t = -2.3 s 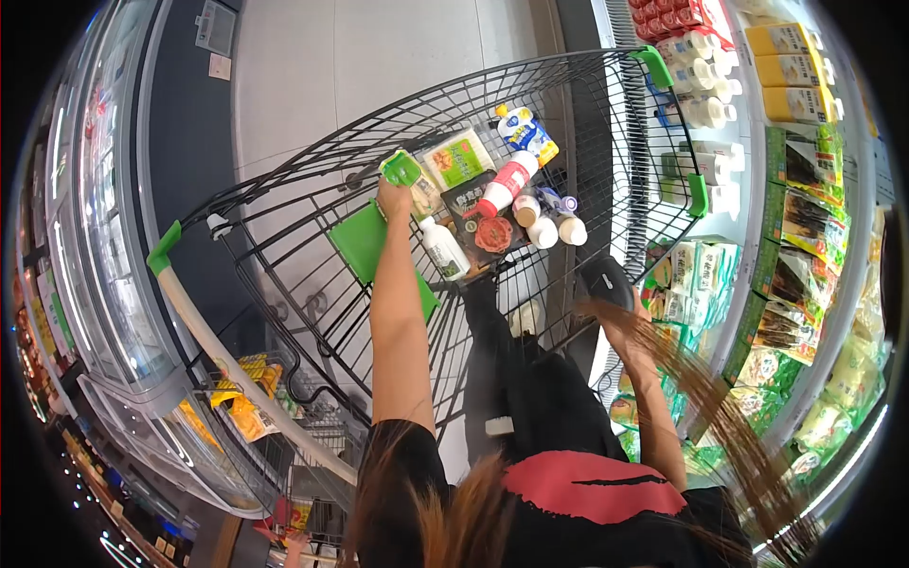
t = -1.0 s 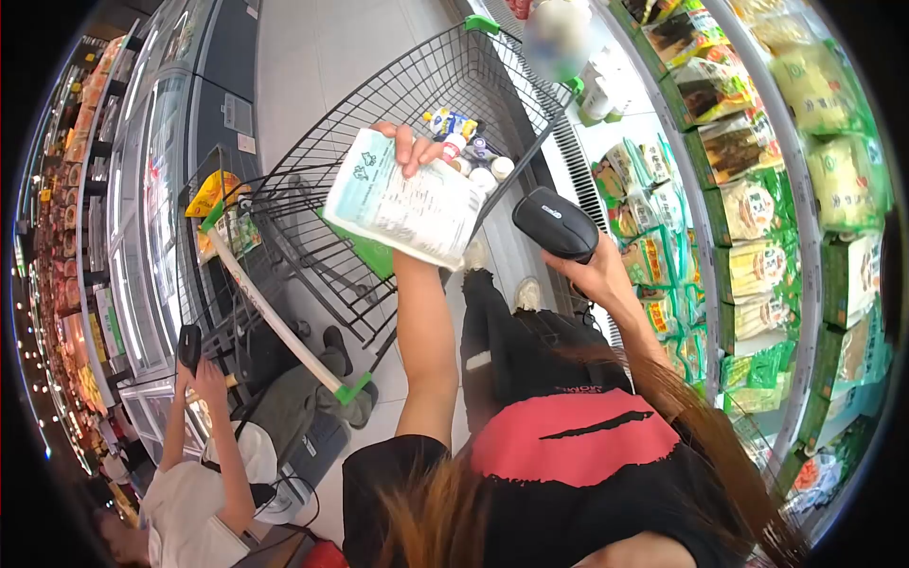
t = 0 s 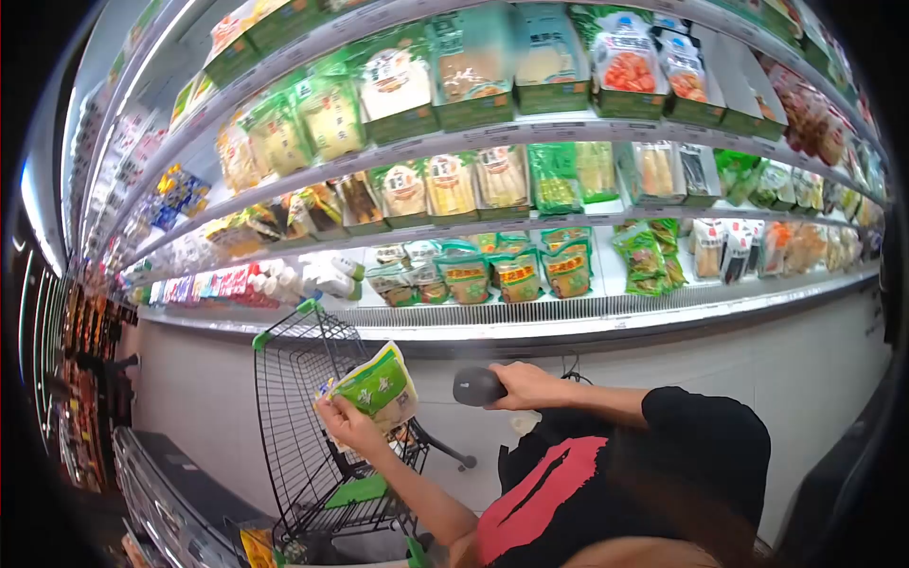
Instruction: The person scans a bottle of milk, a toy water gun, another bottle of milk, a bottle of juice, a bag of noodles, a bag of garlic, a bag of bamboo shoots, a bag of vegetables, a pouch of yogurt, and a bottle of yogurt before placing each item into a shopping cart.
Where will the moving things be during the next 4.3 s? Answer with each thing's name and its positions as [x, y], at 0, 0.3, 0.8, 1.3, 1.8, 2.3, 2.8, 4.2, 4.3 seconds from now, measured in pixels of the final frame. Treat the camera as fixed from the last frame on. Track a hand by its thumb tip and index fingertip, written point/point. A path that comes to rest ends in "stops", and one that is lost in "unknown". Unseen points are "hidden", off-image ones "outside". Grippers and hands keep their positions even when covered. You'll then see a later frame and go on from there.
black wire shopping cart with green trim: [334, 447] [334, 447] [334, 447] [334, 447] [334, 447] [334, 447] [329, 444] [346, 435] [347, 435]
black handheld barcode scanner: [479, 386] [546, 368] [688, 307] [685, 306] [686, 286] [647, 294] [506, 422] [418, 471] [416, 464]
green bag of bamboo shoots: [375, 393] [454, 337] [641, 159] outside outside hidden hidden hidden hidden
left hand: [336, 395]/[342, 395] [401, 330]/[406, 333] [598, 127]/[598, 134] outside outside [564, 225]/[551, 215] [353, 556]/outside [403, 544]/[401, 553] [391, 547]/[390, 560]
right hand: [488, 408]/[493, 381] [553, 392]/[559, 365] [691, 329]/[690, 309] [692, 324]/[687, 304] [690, 304]/[688, 290] [659, 310]/[647, 292] [525, 430]/[513, 408] [433, 486]/[426, 462] [431, 480]/[425, 454]

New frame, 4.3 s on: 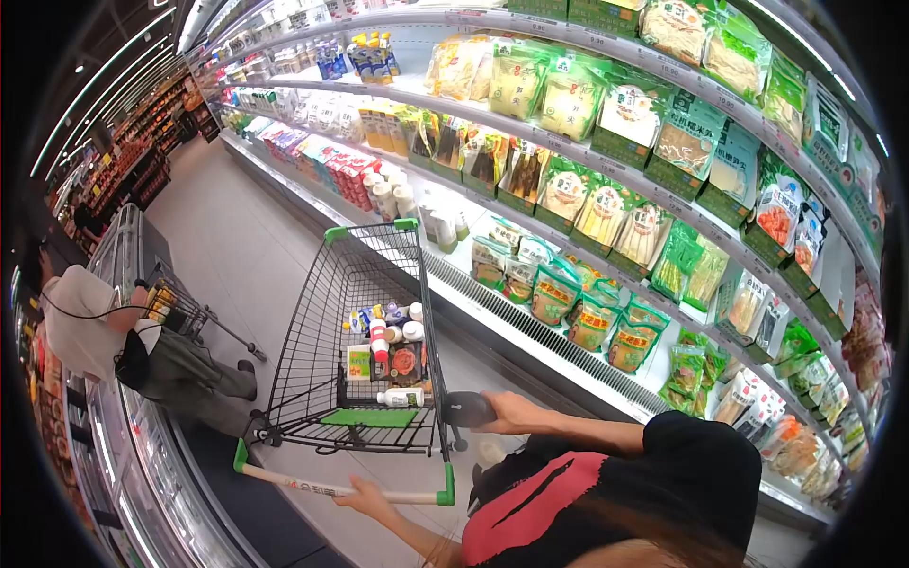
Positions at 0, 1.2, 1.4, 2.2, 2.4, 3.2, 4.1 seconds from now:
black wire shopping cart with green trim: [362, 355] [338, 362] [334, 337] [295, 256] [284, 245] [246, 216] [237, 201]
black handheld barcode scanner: [467, 410] [453, 394] [419, 351] [334, 274] [321, 262] [272, 226] [258, 189]
left hand: [352, 476]/[336, 487] [382, 452]/[386, 459] [361, 433]/[366, 441] [281, 375]/[266, 368] [269, 352]/[256, 347] [219, 281]/[212, 277] [199, 238]/[196, 238]
right hand: [475, 431]/[478, 407] [459, 409]/[464, 388] [424, 369]/[430, 350] [339, 282]/[341, 272] [327, 270]/[327, 259] [277, 229]/[277, 222] [261, 191]/[262, 187]

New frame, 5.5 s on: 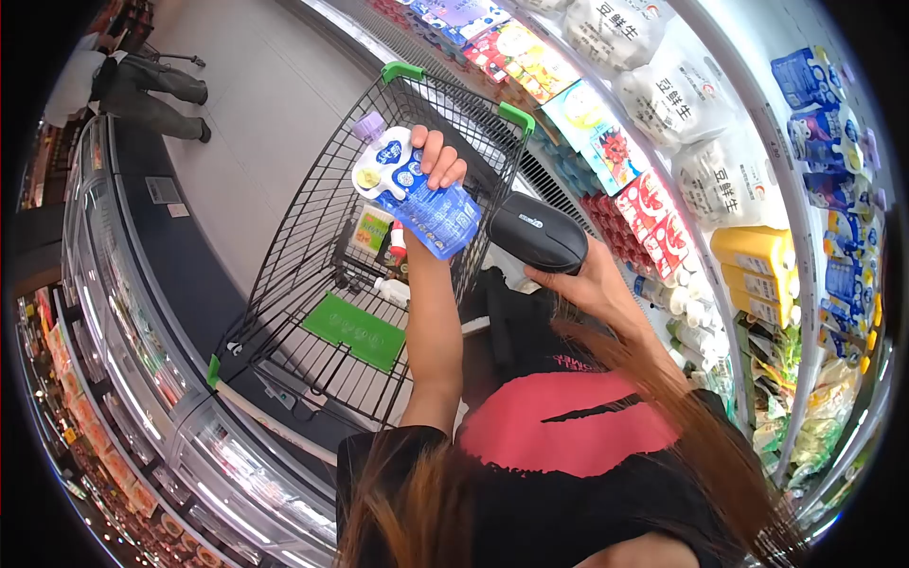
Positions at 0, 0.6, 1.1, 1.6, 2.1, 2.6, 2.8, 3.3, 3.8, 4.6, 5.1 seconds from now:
black handheld barcode scanner: [537, 234] [636, 299] [710, 332] [722, 365] [719, 352] [677, 300] [627, 270] [559, 242] [538, 247] [558, 245] [664, 282]
blue yogurt pouch with purple cap: [416, 192] [537, 210] [751, 195] [867, 224] [807, 75] [797, 80] stops
blue yogurt pouch with yellow cap: [399, 179] [399, 179] [399, 179] [399, 179] [399, 179] [399, 179] [399, 179] [399, 179] [386, 178] [471, 190] [595, 214]
left hand: [385, 146]/[415, 145] [556, 160]/[588, 173] [798, 198]/[791, 197] unknown
right hand: [527, 274]/[533, 223] [624, 339]/[627, 297] [696, 353]/[712, 323] [709, 380]/[720, 359] [707, 368]/[718, 347] [661, 322]/[674, 294] [615, 293]/[625, 265] [548, 265]/[563, 238] [528, 269]/[546, 245] [550, 277]/[559, 239] [651, 307]/[664, 275]

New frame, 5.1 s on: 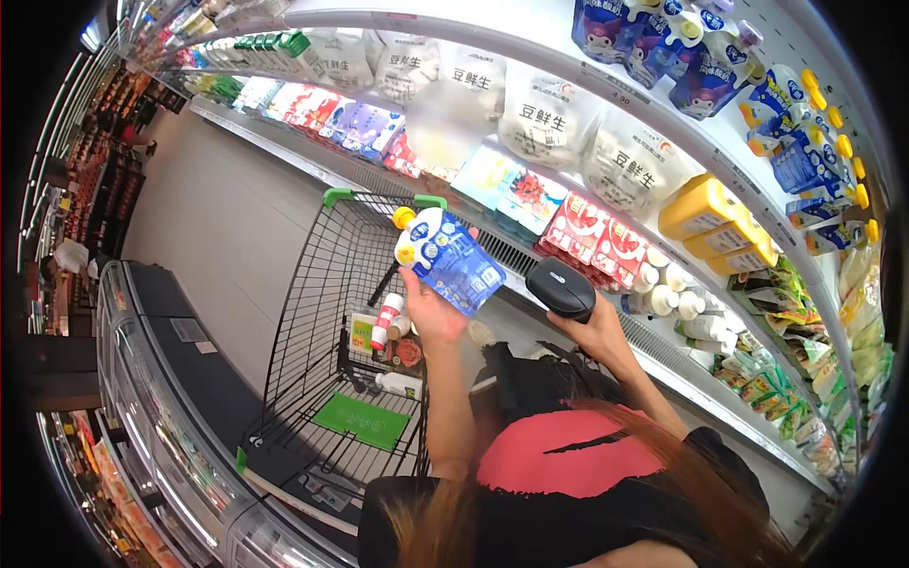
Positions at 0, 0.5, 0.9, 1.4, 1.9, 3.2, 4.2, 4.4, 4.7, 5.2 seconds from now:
black wire shopping cart with green trim: [355, 341] [355, 341] [355, 341] [355, 341] [367, 380] [251, 300] [235, 239] stops
black handheld barcode scanner: [560, 290] [608, 322] [628, 348] [628, 362] [557, 372] [362, 271] [370, 211] [361, 213] [348, 218] [275, 171]
blue yogurt pouch with yellow cap: [449, 260] [608, 203] [813, 166] [814, 165] [787, 180] hidden hidden hidden hidden hidden
cream yogurt bottle with white cap and blue logo: [429, 306] [429, 306] [429, 306] [429, 306] [429, 306] [429, 306] [429, 306] [429, 306] [281, 207] [219, 181]
left hand: [401, 262]/[442, 226] [601, 209]/[592, 159] [823, 207]/[797, 116] [806, 207]/[792, 132] [444, 388]/[415, 387] [292, 292]/[292, 300] [269, 228]/[262, 220] [282, 215]/[280, 198] [284, 205]/[281, 201] [203, 186]/[214, 180]
right hand: [551, 318]/[561, 283] [601, 351]/[611, 317] [617, 372]/[630, 348] [614, 383]/[627, 350] [561, 391]/[564, 362] [368, 284]/[373, 263] [362, 222]/[378, 214] [351, 225]/[368, 217] [341, 227]/[355, 217] [270, 182]/[281, 169]

